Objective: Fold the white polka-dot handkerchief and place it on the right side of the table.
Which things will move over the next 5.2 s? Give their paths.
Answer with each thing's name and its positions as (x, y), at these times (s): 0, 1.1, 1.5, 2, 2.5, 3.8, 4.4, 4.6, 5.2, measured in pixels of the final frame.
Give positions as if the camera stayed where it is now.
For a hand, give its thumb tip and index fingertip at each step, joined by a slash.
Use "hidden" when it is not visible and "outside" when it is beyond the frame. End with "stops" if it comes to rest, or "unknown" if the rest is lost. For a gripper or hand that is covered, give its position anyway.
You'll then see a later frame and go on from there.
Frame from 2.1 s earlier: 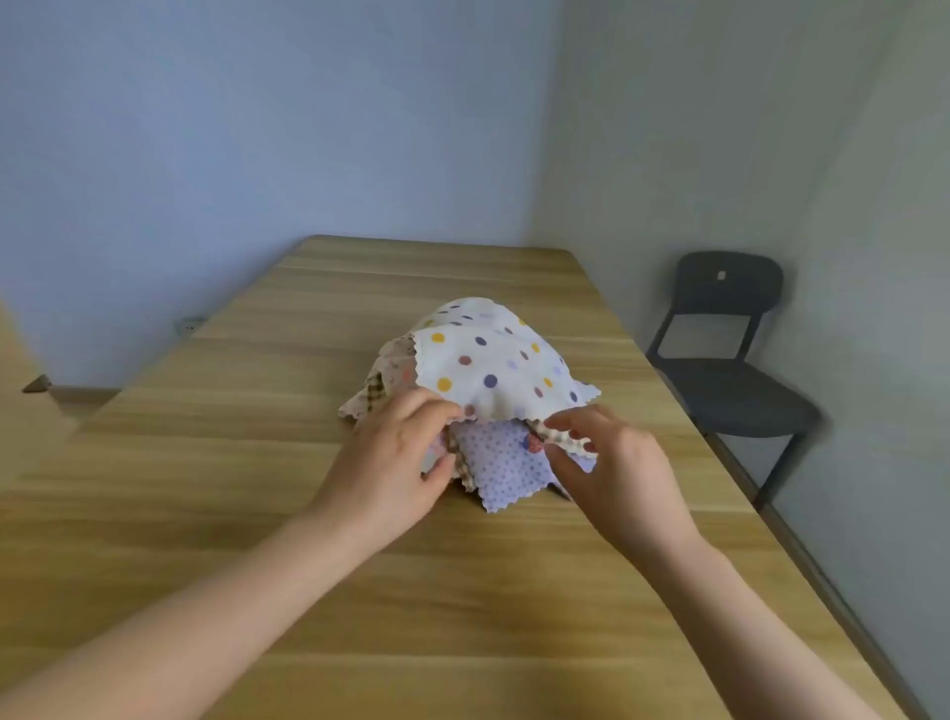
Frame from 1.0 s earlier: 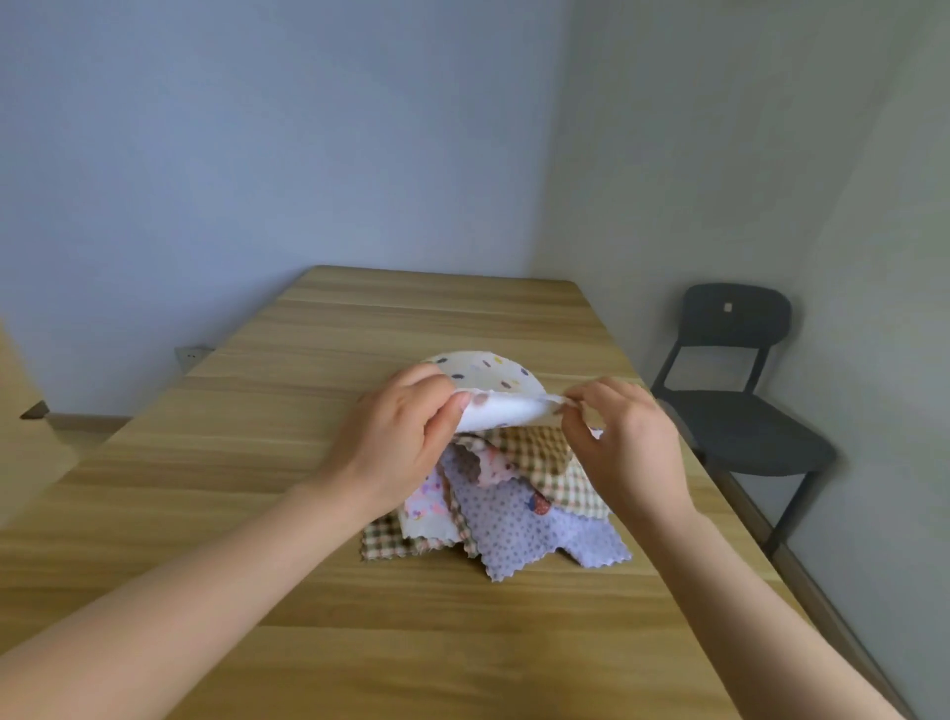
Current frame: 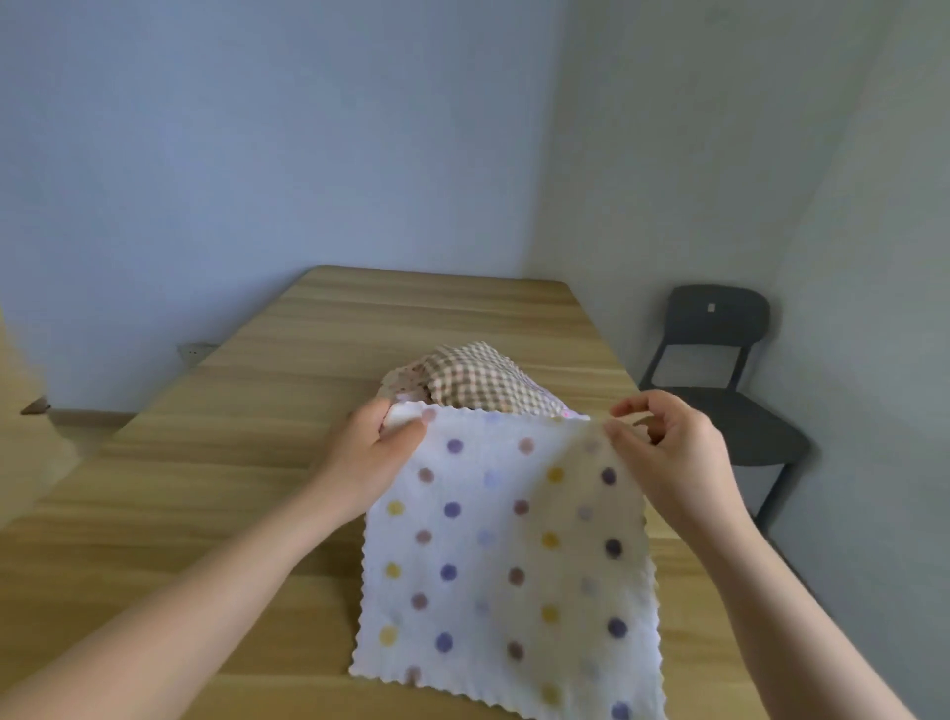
white polka-dot handkerchief: (508, 552) (485, 609) (486, 612) (480, 610) (474, 613) (483, 485) (487, 512) (505, 501) (526, 490)
left hand: (429, 407)/(387, 438) (445, 488)/(452, 479) (457, 487)/(459, 479) (470, 492)/(481, 485) (471, 477)/(480, 495) (426, 345)/(434, 356) (485, 383)/(489, 373) (468, 450)/(455, 443) (488, 487)/(436, 529)
right hand: (613, 427)/(610, 421) (518, 514)/(532, 518) (492, 509)/(511, 520) (484, 502)/(499, 510) (490, 503)/(504, 507) (601, 392)/(597, 400) (511, 383)/(512, 386) (531, 378)/(526, 386) (566, 365)/(561, 375)

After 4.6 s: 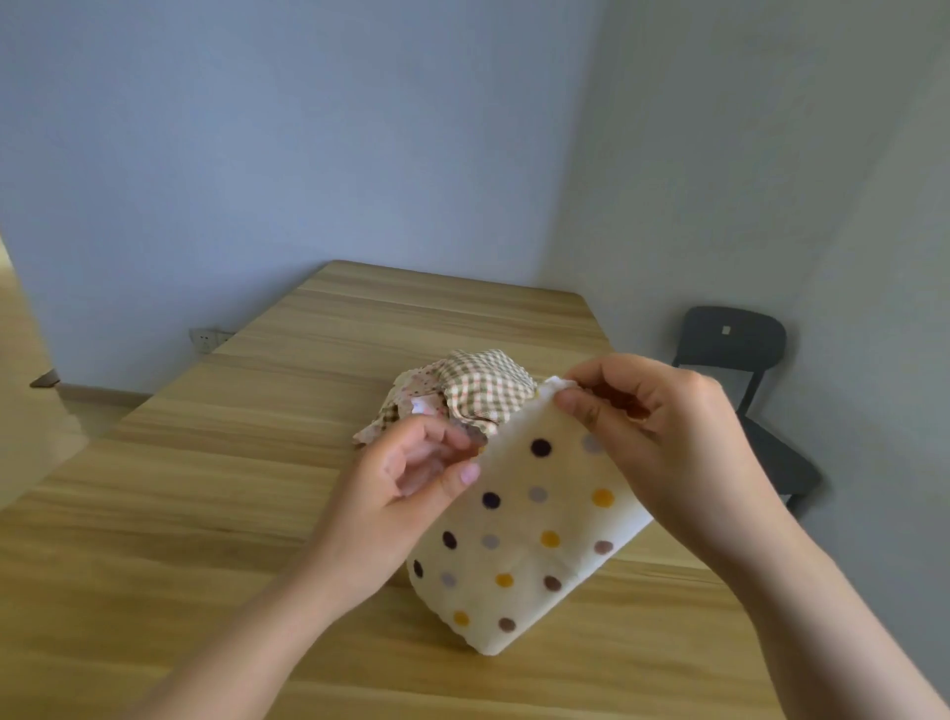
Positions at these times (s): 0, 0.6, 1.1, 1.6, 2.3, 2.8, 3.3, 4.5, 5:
white polka-dot handkerchief: (527, 520) (547, 509) (550, 506) (554, 523) (533, 531) (545, 531) (536, 533) (499, 516) (513, 537)
left hand: (491, 464)/(477, 455) (506, 502)/(452, 541) (487, 495)/(443, 505) (454, 540)/(396, 532) (415, 467)/(409, 504) (448, 486)/(451, 475) (476, 493)/(466, 466) (475, 482)/(469, 493) (463, 483)/(479, 486)
right hand: (561, 395)/(555, 402) (597, 384)/(591, 394) (642, 377)/(634, 384) (668, 406)/(660, 415) (668, 448)/(659, 462) (690, 465)/(675, 475) (632, 475)/(626, 497) (568, 505)/(562, 474) (565, 487)/(563, 526)

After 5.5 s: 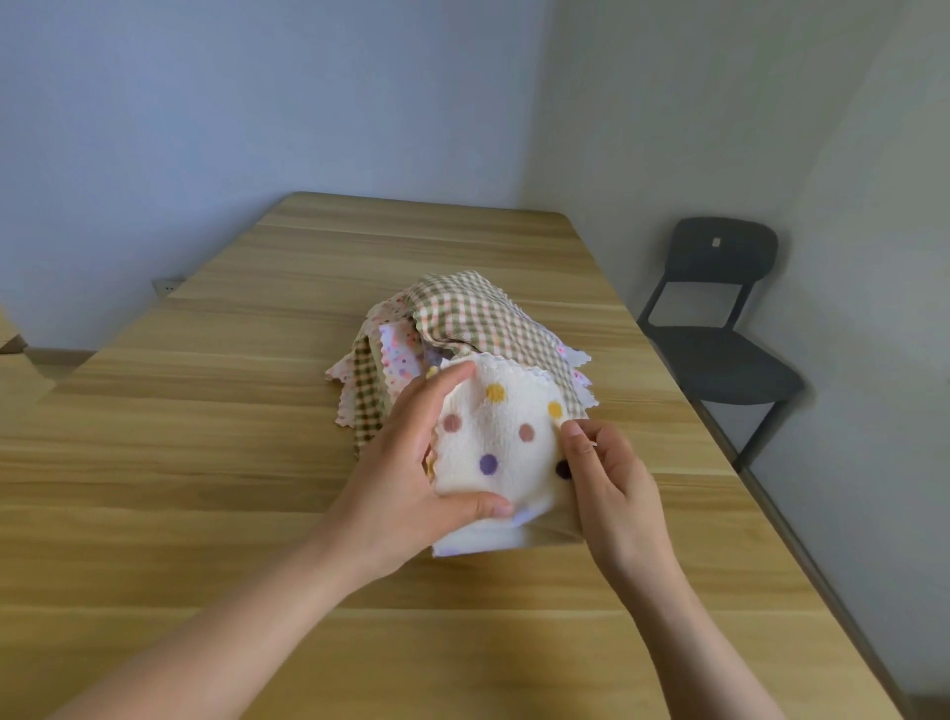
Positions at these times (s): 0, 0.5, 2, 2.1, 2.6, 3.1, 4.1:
white polka-dot handkerchief: (502, 453) (511, 529) (503, 542) (501, 541) (492, 534) (490, 538) (499, 556)
left hand: (513, 512)/(480, 367) (492, 505)/(478, 448) (452, 577)/(460, 578) (463, 563)/(470, 561) (455, 591)/(455, 565) (464, 521)/(451, 551) (490, 621)/(479, 514)
right hand: (571, 420)/(555, 432) (548, 572)/(561, 492) (555, 597)/(548, 571) (516, 586)/(508, 545) (501, 563)/(486, 547) (496, 574)/(477, 553) (524, 597)/(515, 516)

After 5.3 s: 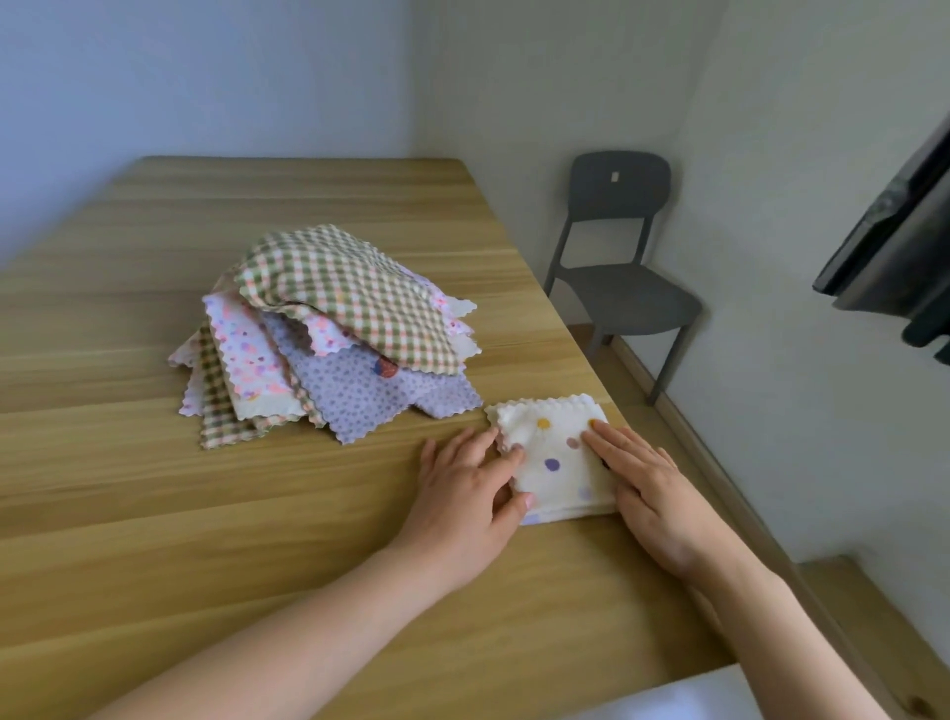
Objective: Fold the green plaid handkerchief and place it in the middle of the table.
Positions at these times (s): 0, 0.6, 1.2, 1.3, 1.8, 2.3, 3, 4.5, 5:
white polka-dot handkerchief: (555, 457) (522, 453) stops
green plaid handkerchief: (353, 290) (353, 290) (345, 281) (345, 280) (357, 261) (365, 253) (395, 353) (339, 459) (352, 483)
left hand: (533, 487)/(527, 435) (345, 387)/(350, 367) (345, 353)/(335, 297) (345, 349)/(332, 295) (296, 247)/(300, 253) (286, 229)/(291, 215) (316, 214)/(340, 221) (257, 362)/(262, 365) (285, 397)/(285, 394)
right hand: (623, 480)/(580, 426) (430, 394)/(423, 364) (410, 364)/(409, 346) (420, 346)/(415, 345) (371, 211)/(361, 211) (353, 73)/(338, 73) (344, 89)/(328, 97) (410, 394)/(385, 386) (444, 472)/(410, 453)

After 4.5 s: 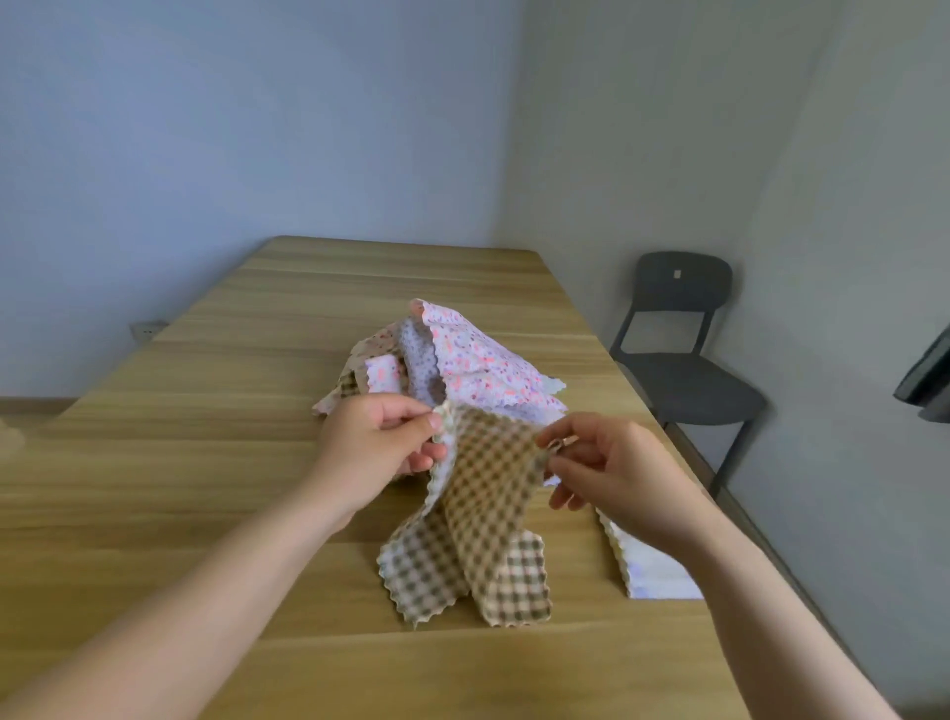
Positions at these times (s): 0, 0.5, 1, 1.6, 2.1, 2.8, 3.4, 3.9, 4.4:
green plaid handkerchief: (478, 512) (479, 534) (491, 536) (474, 507) (464, 514) (462, 515) (464, 466) (477, 411) (451, 474)
left hand: (432, 421)/(440, 424) (442, 452)/(443, 450) (463, 463)/(468, 464) (458, 417)/(461, 412) (472, 413)/(482, 411) (476, 414)/(490, 410) (433, 347)/(441, 354) (428, 295)/(444, 304) (488, 322)/(506, 332)
right hand: (558, 461)/(540, 452) (564, 537)/(533, 515) (563, 530)/(558, 531) (541, 456)/(526, 442) (502, 437)/(497, 412) (490, 407)/(497, 414) (533, 397)/(538, 403) (569, 322)/(574, 331) (519, 352)/(516, 315)

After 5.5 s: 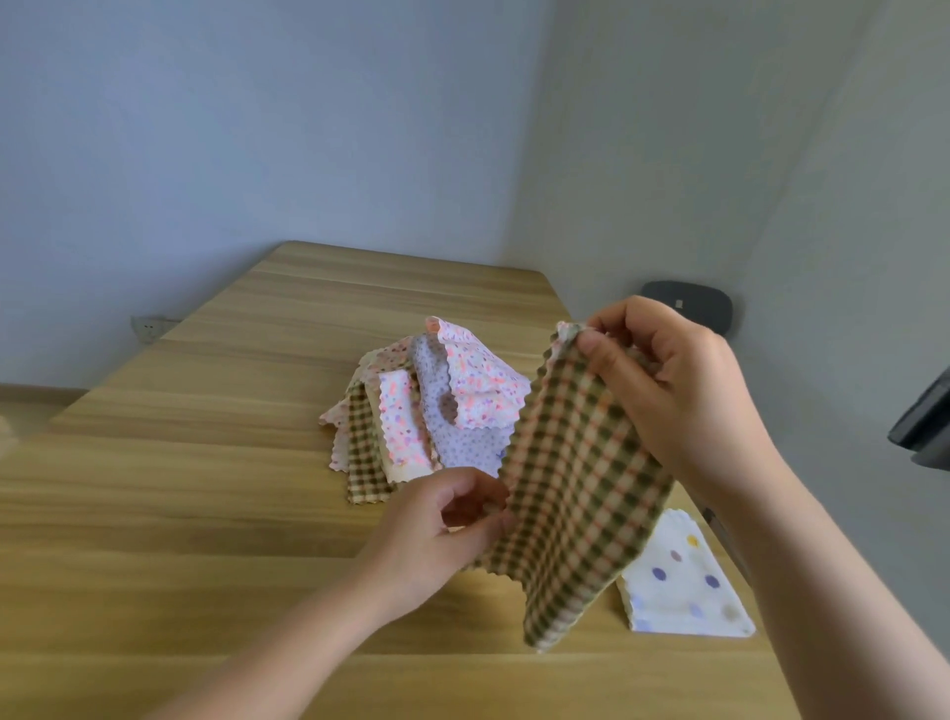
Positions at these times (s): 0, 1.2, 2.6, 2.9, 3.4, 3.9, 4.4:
green plaid handkerchief: (572, 482) (553, 468) (464, 553) (472, 537) (476, 535) (472, 524) (513, 552)
left hand: (519, 517)/(512, 512) (425, 462)/(428, 456) (456, 468)/(453, 469) (466, 498)/(461, 472) (465, 475)/(477, 478) (450, 461)/(459, 480) (450, 491)/(447, 519)
right hand: (582, 334)/(585, 350) (665, 382)/(660, 397) (495, 496)/(496, 521) (504, 488)/(503, 510) (510, 492)/(481, 491) (540, 492)/(525, 478) (571, 508)/(557, 528)

